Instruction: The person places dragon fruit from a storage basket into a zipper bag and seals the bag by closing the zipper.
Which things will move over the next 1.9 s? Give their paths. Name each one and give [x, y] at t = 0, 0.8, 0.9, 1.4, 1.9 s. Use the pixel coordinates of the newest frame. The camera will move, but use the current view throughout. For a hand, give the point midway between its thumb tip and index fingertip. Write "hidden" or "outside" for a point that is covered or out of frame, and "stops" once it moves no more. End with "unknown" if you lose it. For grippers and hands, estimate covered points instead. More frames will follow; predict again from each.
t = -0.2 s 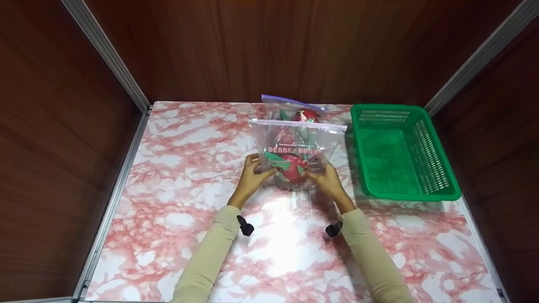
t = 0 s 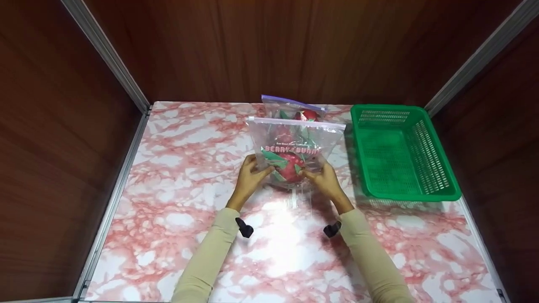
clear printed zipper bag with dragon fruit: [291, 152] [251, 134] [246, 131] [235, 126] [232, 126]
left hand: [276, 163] [238, 144] [234, 139] [218, 130] [216, 127]
right hand: [307, 161] [279, 145] [276, 142] [262, 135] [258, 134]

